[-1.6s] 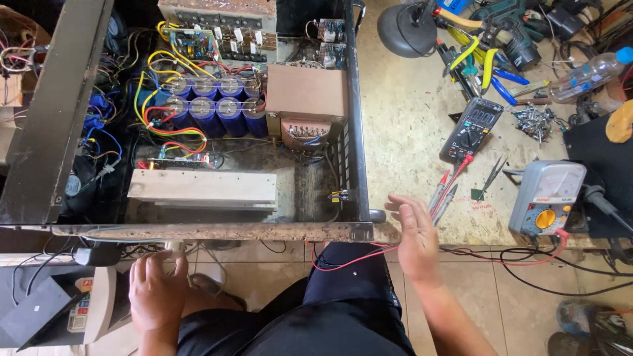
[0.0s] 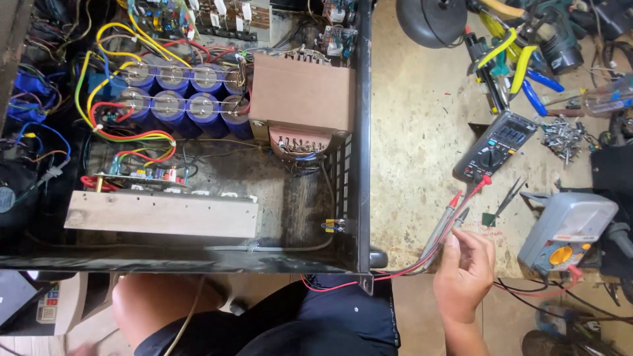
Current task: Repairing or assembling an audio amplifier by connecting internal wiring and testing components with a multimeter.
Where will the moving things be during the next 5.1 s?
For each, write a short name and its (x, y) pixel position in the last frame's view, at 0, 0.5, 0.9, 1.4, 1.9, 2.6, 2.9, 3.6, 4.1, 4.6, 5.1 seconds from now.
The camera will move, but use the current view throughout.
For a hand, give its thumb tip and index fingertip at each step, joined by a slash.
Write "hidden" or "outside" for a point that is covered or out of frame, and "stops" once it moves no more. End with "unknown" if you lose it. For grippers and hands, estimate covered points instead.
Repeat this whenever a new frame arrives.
white cable tie: hidden hidden hidden hidden hidden hidden (485, 230) (489, 233) (474, 231) (489, 227) (522, 224)
right hand: (454, 239)/(456, 230) (445, 233)/(450, 224) (438, 231)/(445, 224) (436, 230)/(442, 223) (435, 230)/(441, 222) (431, 227)/(439, 218) (433, 230)/(439, 221) (480, 244)/(482, 235) (478, 244)/(475, 243) (487, 251)/(486, 249) (496, 241)/(498, 225)

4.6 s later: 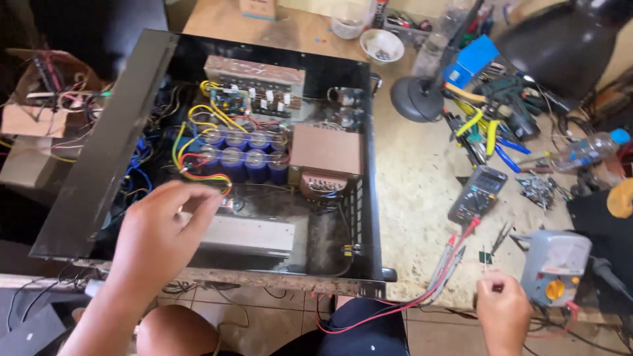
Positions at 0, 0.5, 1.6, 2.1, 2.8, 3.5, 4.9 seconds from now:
white cable tie: (486, 262) (493, 232) (312, 161) (273, 184) (259, 167) (237, 157) (254, 174)
left hand: (217, 203)/(217, 200) (313, 204)/(317, 181) (269, 197)/(263, 205) (248, 204)/(250, 210) (262, 178)/(260, 177) (236, 155)/(238, 153) (239, 167)/(240, 168)
right hand: (488, 284)/(487, 284) (476, 246)/(477, 236) (329, 170)/(324, 167) (290, 198)/(285, 194) (263, 169)/(257, 167) (275, 190)/(280, 193) (274, 196)/(273, 195)

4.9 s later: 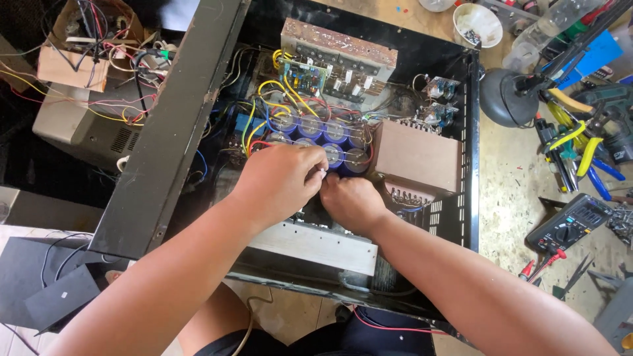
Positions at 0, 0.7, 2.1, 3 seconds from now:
left hand: (319, 172)/(319, 173) (310, 190)/(313, 194) (315, 189)/(310, 190) (318, 184)/(315, 191)
right hand: (334, 195)/(332, 194) (332, 191)/(338, 192) (337, 199)/(335, 193) (328, 193)/(319, 190)

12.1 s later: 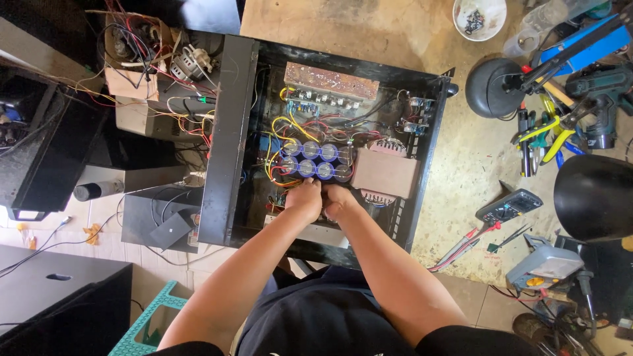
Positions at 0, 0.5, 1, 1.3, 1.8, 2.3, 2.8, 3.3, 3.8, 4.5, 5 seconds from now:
left hand: (311, 192)/(316, 189) (312, 189)/(320, 191) (318, 187)/(319, 189) (317, 190)/(323, 187) (312, 192)/(314, 189) (310, 190)/(311, 192) (323, 192)/(330, 189) (326, 190)/(328, 184) (323, 187)/(325, 182) (324, 191)/(331, 187) (325, 191)/(329, 187)
right hand: (321, 186)/(317, 187) (322, 187)/(318, 188) (325, 189)/(320, 189) (326, 189)/(321, 189) (324, 184)/(318, 188) (322, 182)/(315, 186) (324, 190)/(321, 191) (325, 199)/(325, 192) (326, 198)/(327, 191) (326, 198)/(330, 189) (330, 197)/(333, 191)

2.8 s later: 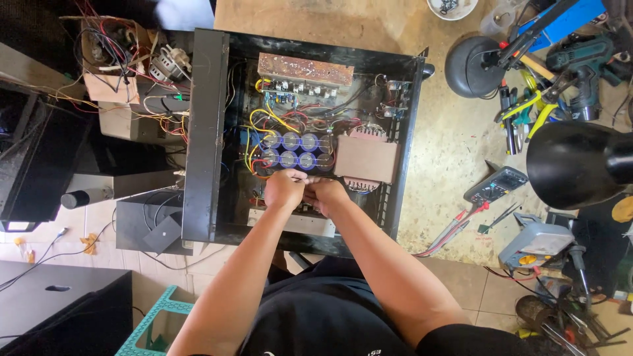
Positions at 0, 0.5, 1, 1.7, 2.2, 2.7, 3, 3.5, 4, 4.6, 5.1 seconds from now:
left hand: (302, 183)/(308, 179) (304, 180)/(307, 174) (303, 178)/(305, 173) (302, 182)/(310, 177) (304, 181)/(309, 177) (301, 184)/(302, 190) (301, 181)/(302, 189) (304, 180)/(303, 191) (305, 183)/(305, 188) stops
right hand: (306, 181)/(303, 183) (307, 190)/(307, 183) (307, 189)/(308, 182) (308, 189)/(312, 180) (311, 187)/(314, 182) (317, 189)/(320, 186) (312, 193)/(312, 189) (314, 189)/(310, 189) (315, 187)/(314, 188) (318, 183)/(313, 190) (311, 193)/(312, 198)

